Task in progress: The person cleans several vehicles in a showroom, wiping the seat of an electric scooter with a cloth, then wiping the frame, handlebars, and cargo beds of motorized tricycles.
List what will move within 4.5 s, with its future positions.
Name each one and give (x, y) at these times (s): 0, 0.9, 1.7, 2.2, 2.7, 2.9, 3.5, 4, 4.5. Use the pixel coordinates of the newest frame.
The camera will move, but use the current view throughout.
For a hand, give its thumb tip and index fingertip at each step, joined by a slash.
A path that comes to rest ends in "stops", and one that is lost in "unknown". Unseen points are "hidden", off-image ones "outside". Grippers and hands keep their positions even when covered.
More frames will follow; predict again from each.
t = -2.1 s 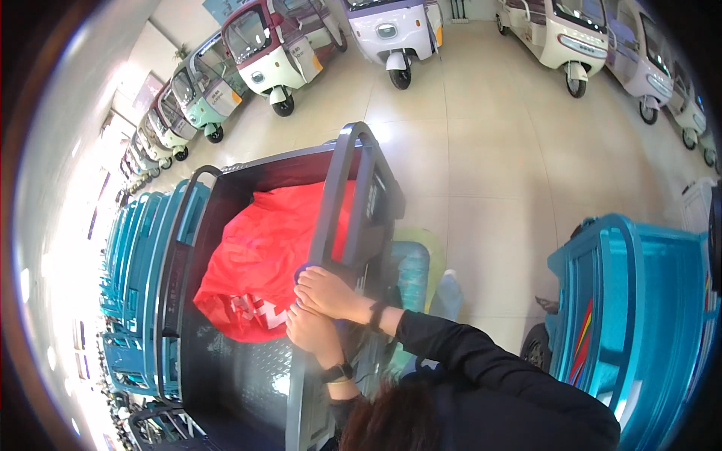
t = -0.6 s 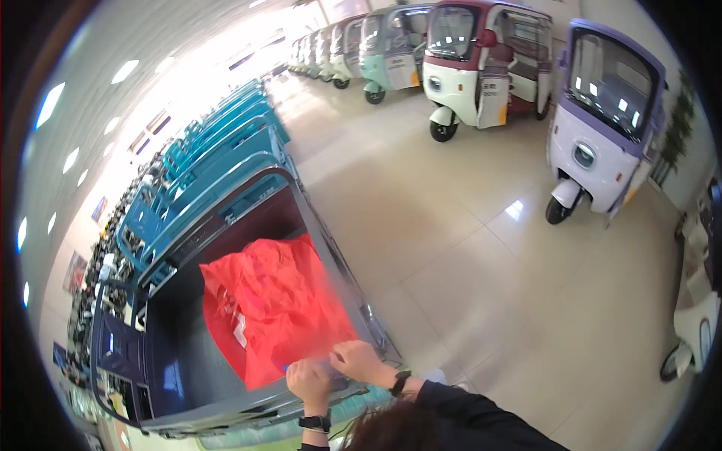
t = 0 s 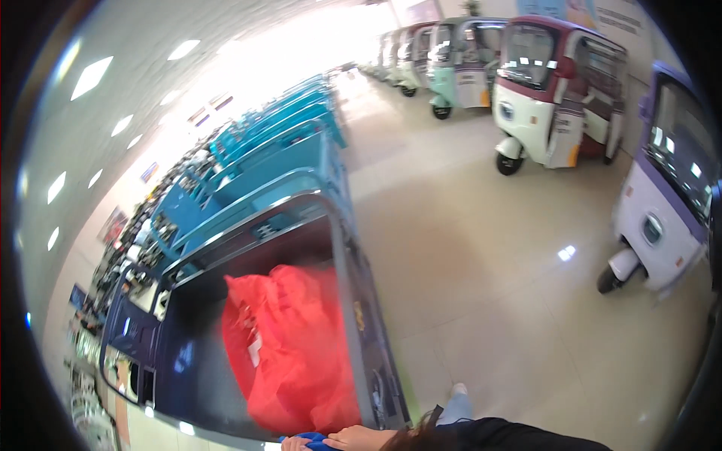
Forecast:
blue cleaning cloth: (312, 441) (328, 444) (343, 428) (374, 364) (396, 350) (356, 374) (363, 383) (353, 287) (338, 243)
left hand: (304, 444)/(305, 439) (308, 445)/(311, 440) (375, 439)/(350, 432) (402, 396)/(388, 395) (410, 380)/(409, 385) (364, 396)/(355, 402) (357, 380)/(355, 383) (347, 309)/(345, 313) (342, 251)/(332, 253)
right hand: (334, 446)/(332, 444) (345, 432)/(349, 438) (355, 403)/(350, 399) (359, 336)/(357, 334) (376, 316)/(376, 318) (344, 347)/(343, 346) (362, 383)/(359, 383) (348, 307)/(347, 307) (339, 257)/(337, 258)

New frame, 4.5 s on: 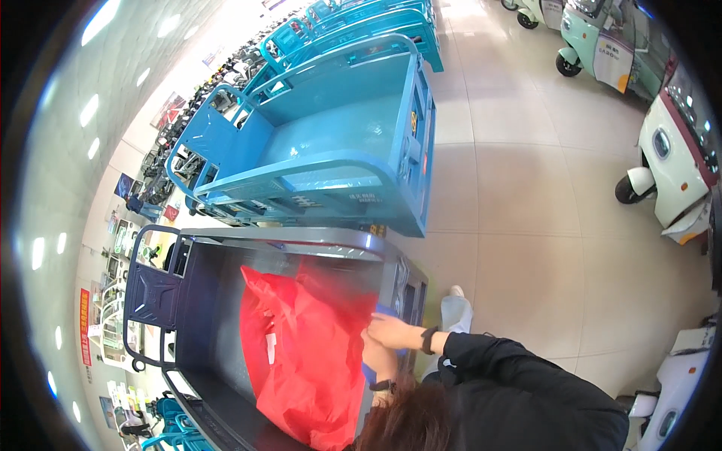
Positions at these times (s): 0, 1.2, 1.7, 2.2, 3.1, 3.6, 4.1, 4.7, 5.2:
blue cleaning cloth: (384, 312) hidden (352, 234) (341, 250) (270, 244) (255, 244) (246, 247) (278, 246) (311, 247)
left hand: (384, 331)/(369, 327) (369, 319)/(371, 324) (334, 246)/(320, 253) (313, 260)/(317, 269) (254, 254)/(259, 259) (239, 250)/(247, 259) (237, 255)/(238, 258) (265, 259)/(263, 262) (296, 261)/(295, 264)
right hand: (377, 338)/(375, 336) (373, 302)/(363, 302) (328, 207)/(321, 207) (320, 233)/(317, 232) (258, 228)/(258, 226) (245, 228)/(245, 226) (241, 231)/(241, 228) (269, 228)/(269, 225) (301, 231)/(301, 228)

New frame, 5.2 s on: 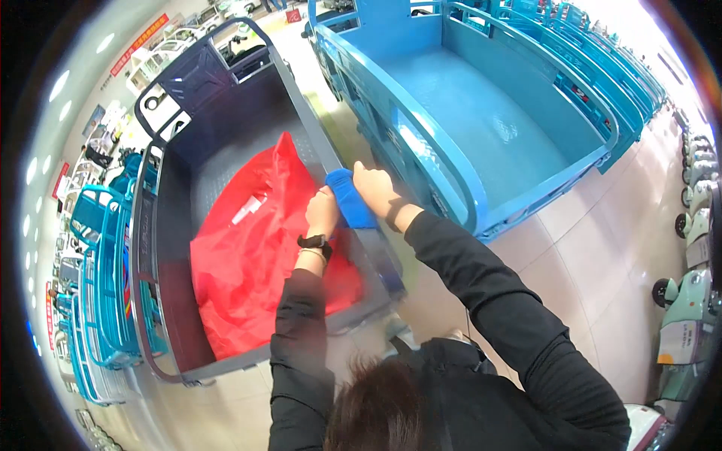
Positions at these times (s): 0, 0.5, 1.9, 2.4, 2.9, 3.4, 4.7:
blue cleaning cloth: (350, 198) (398, 296) (458, 191) (428, 169) (414, 158) (401, 132) (377, 96)
left hand: (326, 195)/(323, 195) (367, 294)/(359, 305) (434, 177)/(426, 183) (402, 149)/(400, 159) (389, 136)/(390, 144) (375, 114)/(382, 121) (354, 86)/(362, 92)
right hand: (357, 178)/(360, 175) (421, 290)/(419, 282) (464, 161)/(472, 169) (428, 144)/(429, 145) (413, 126)/(413, 141) (403, 101)/(398, 118) (381, 74)/(374, 86)

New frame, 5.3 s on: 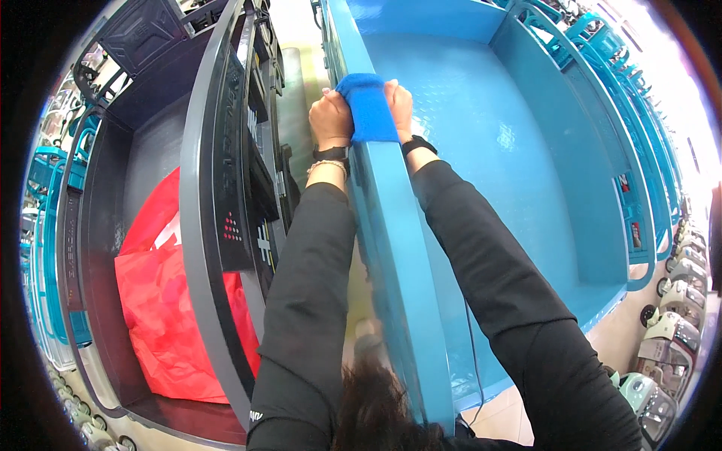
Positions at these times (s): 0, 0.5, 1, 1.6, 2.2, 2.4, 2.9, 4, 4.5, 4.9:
blue cleaning cloth: (368, 107) (381, 143) (387, 258) (394, 374) (424, 420) (447, 418) (476, 382) (519, 355) (576, 316) (595, 300)
left hand: (330, 88)/(342, 103) (341, 131)/(348, 154) (353, 247)/(356, 257) (374, 369)/(376, 357) (404, 417)/(396, 414) (431, 425)/(419, 421) (488, 384)/(494, 374) (517, 356)/(511, 349) (572, 316)/(568, 311) (591, 300)/(589, 292)
right hand: (387, 78)/(378, 94) (385, 139)/(394, 133) (405, 242)/(405, 241) (415, 362)/(416, 360) (447, 420)/(452, 403) (467, 415)/(468, 400) (484, 402)/(491, 391) (523, 369)/(527, 355) (580, 328)/(581, 317) (600, 310)/(601, 299)

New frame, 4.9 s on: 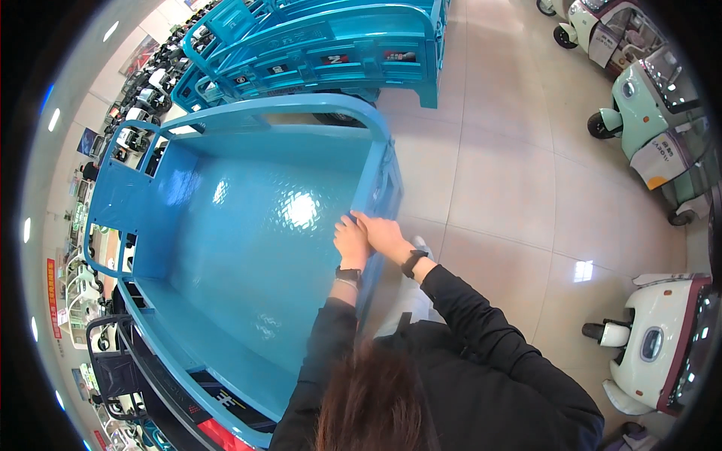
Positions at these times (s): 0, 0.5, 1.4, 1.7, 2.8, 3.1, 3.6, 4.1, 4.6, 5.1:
blue cleaning cloth: (353, 219) (370, 182) (383, 142) (366, 109) (322, 129) (322, 126) (309, 119) (265, 122) (219, 128) (191, 135)
left hand: (358, 219)/(345, 222) (375, 182)/(352, 175) (377, 152)/(364, 162) (344, 114)/(334, 124) (292, 129)/(305, 142) (294, 125)/(312, 140) (316, 122)/(320, 134) (265, 121)/(266, 128) (220, 126)/(217, 132) (192, 133)/(192, 138)
right hand: (358, 223)/(352, 213) (374, 183)/(369, 176) (386, 126)/(380, 128) (365, 85)/(357, 83) (306, 121)/(306, 121) (303, 122)/(303, 122) (288, 116)/(285, 118) (256, 121)/(248, 126) (213, 128)/(206, 132) (189, 135)/(183, 140)

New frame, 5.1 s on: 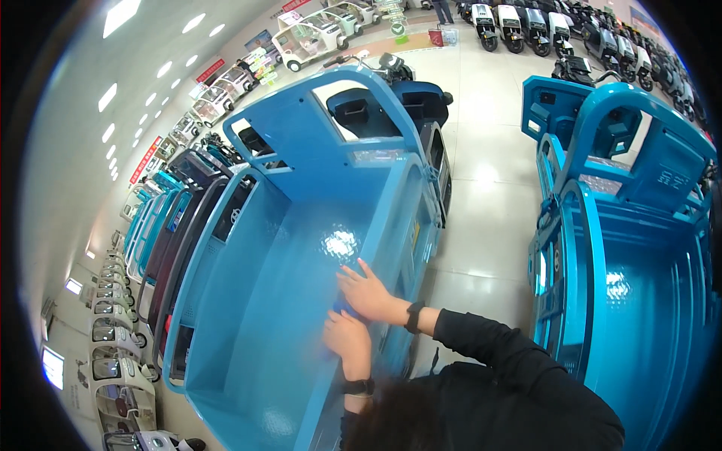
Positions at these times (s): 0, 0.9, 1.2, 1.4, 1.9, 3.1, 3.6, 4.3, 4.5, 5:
blue cleaning cloth: (344, 308) (388, 187) (393, 183) (395, 179) (394, 169) (346, 314) (319, 382) outside outside outside
left hand: (343, 312)/(335, 315) (390, 189)/(378, 189) (397, 185)/(376, 181) (398, 179)/(379, 178) (389, 174)/(385, 179) (336, 313)/(333, 318) (315, 383)/(312, 388) outside outside outside
right hand: (350, 296)/(343, 284) (388, 177)/(386, 177) (389, 173)/(386, 178) (387, 171)/(382, 177) (394, 161)/(388, 162) (341, 305)/(341, 300) (325, 374)/(319, 371) outside outside outside

